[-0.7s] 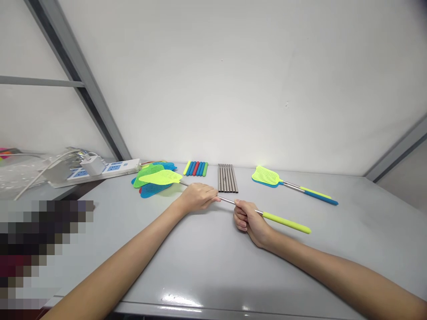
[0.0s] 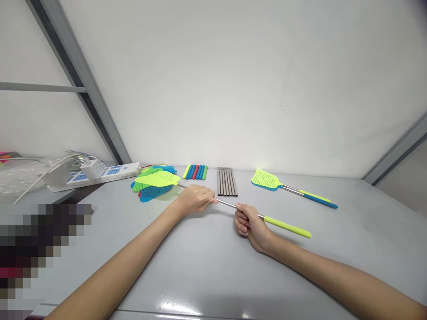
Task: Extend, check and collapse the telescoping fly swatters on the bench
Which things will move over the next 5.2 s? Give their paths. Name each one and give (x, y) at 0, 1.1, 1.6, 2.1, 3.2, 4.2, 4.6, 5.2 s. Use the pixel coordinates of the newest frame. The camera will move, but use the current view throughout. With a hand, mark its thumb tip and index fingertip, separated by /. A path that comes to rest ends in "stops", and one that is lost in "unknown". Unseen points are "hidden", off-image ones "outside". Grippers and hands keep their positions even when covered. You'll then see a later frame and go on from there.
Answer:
neon yellow telescoping fly swatter: (222, 202) (211, 208) (207, 209) (209, 208) (210, 206) (208, 207) stops
left hand: (217, 201)/(207, 202) (229, 214)/(225, 214) (233, 215)/(230, 216) (232, 213)/(231, 215) (231, 213)/(231, 212) (231, 213)/(230, 214) (231, 213)/(228, 213) (230, 211)/(225, 210)
right hand: (237, 204)/(247, 219) (242, 204)/(251, 223) (242, 205)/(250, 224) (245, 200)/(250, 223) (247, 201)/(251, 219) (242, 204)/(250, 222) (240, 206)/(249, 222) (238, 207)/(247, 224)

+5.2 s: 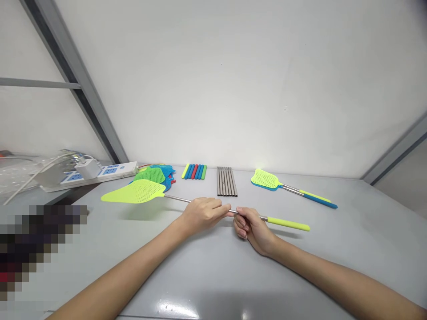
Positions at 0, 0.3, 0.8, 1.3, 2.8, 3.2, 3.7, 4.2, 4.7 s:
neon yellow telescoping fly swatter: (206, 205) (206, 201) (206, 199) (207, 199) (211, 200) (216, 201) (220, 203) (223, 205) (217, 204)
left hand: (230, 213)/(224, 211) (230, 211)/(223, 207) (224, 208)/(219, 203) (220, 205)/(220, 199) (212, 202)/(215, 194) (217, 201)/(219, 196) (218, 202)/(217, 204) (217, 201)/(215, 206) (219, 200)/(211, 208)
right hand: (238, 208)/(247, 225) (238, 206)/(248, 221) (237, 205)/(246, 220) (237, 206)/(246, 220) (240, 206)/(249, 220) (245, 204)/(254, 220) stops

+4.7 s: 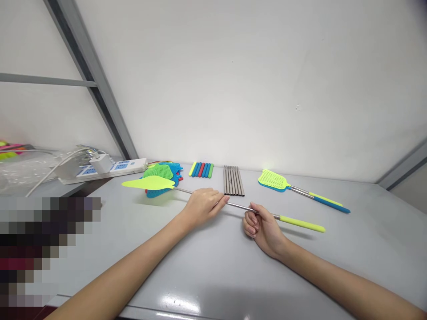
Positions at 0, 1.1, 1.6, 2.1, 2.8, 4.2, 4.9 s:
neon yellow telescoping fly swatter: (225, 203) (210, 208) (215, 204) (223, 199) (225, 202) (208, 210) (225, 202)
left hand: (227, 199)/(219, 206) (240, 214)/(240, 213) (238, 214)/(244, 212) (228, 203)/(233, 193) (219, 202)/(231, 195) (241, 218)/(240, 216) (238, 210)/(225, 207)
right hand: (252, 203)/(259, 223) (249, 205)/(257, 226) (249, 204)/(256, 223) (255, 203)/(263, 223) (252, 204)/(260, 223) (246, 210)/(255, 229) (243, 206)/(254, 219)

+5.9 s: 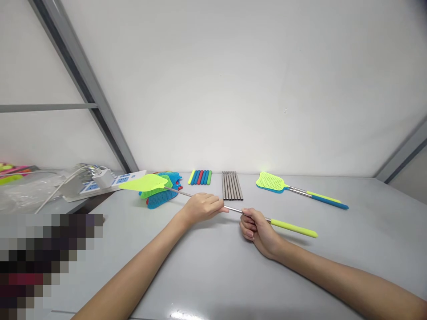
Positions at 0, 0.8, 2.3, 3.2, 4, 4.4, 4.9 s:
neon yellow telescoping fly swatter: (219, 204) (211, 206) (211, 211) (198, 207) (194, 216) (207, 213) (227, 208)
left hand: (227, 210)/(215, 209) (224, 212)/(218, 211) (233, 217)/(230, 216) (229, 210)/(225, 210) (236, 220)/(232, 223) (238, 219)/(228, 223) (237, 214)/(224, 213)
right hand: (243, 209)/(254, 222) (247, 208)/(256, 225) (250, 203)/(248, 223) (251, 204)/(245, 210) (243, 216)/(245, 228) (241, 213)/(252, 227) (242, 210)/(250, 224)

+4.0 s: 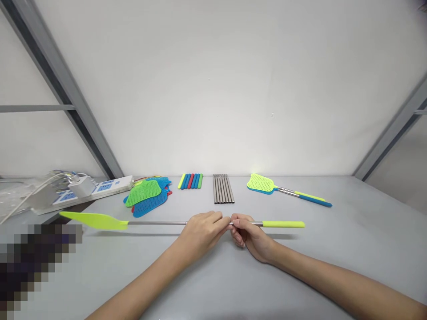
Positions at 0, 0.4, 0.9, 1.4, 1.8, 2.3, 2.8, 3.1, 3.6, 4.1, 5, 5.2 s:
neon yellow telescoping fly swatter: (183, 223) (197, 220) (218, 213) (219, 213) (219, 212) (219, 212) (220, 212) (219, 211) (217, 211) (200, 209) (202, 220) (197, 220)
left hand: (227, 225)/(223, 228) (229, 224)/(219, 228) (228, 219)/(215, 218) (223, 218)/(209, 214) (219, 217)/(206, 213) (216, 214)/(201, 212) (213, 214)/(198, 210) (209, 212)/(194, 210) (209, 212)/(195, 211) (222, 216)/(218, 211) (229, 224)/(230, 221) (229, 225)/(229, 222)
right hand: (233, 220)/(236, 232) (232, 217)/(243, 231) (233, 214)/(241, 228) (233, 214)/(241, 228) (233, 213)/(241, 228) (233, 213)/(242, 228) (233, 213)/(241, 227) (233, 214)/(243, 227) (238, 213)/(246, 228) (241, 209)/(249, 227) (236, 213)/(241, 234) (236, 212)/(240, 234)

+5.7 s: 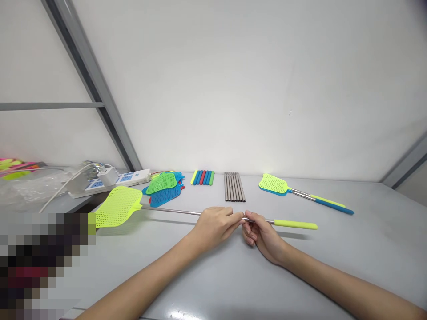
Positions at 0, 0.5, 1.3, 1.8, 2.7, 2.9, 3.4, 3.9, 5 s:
neon yellow telescoping fly swatter: (206, 214) (214, 215) (214, 215) (209, 217) (209, 210) (205, 211) (203, 216) (214, 204) (222, 204)
left hand: (240, 222)/(239, 220) (238, 221)/(237, 221) (239, 223)/(233, 224) (238, 223)/(228, 228) (236, 218)/(227, 223) (236, 219)/(227, 224) (239, 221)/(230, 226) (242, 216)/(228, 214) (230, 209)/(218, 207)

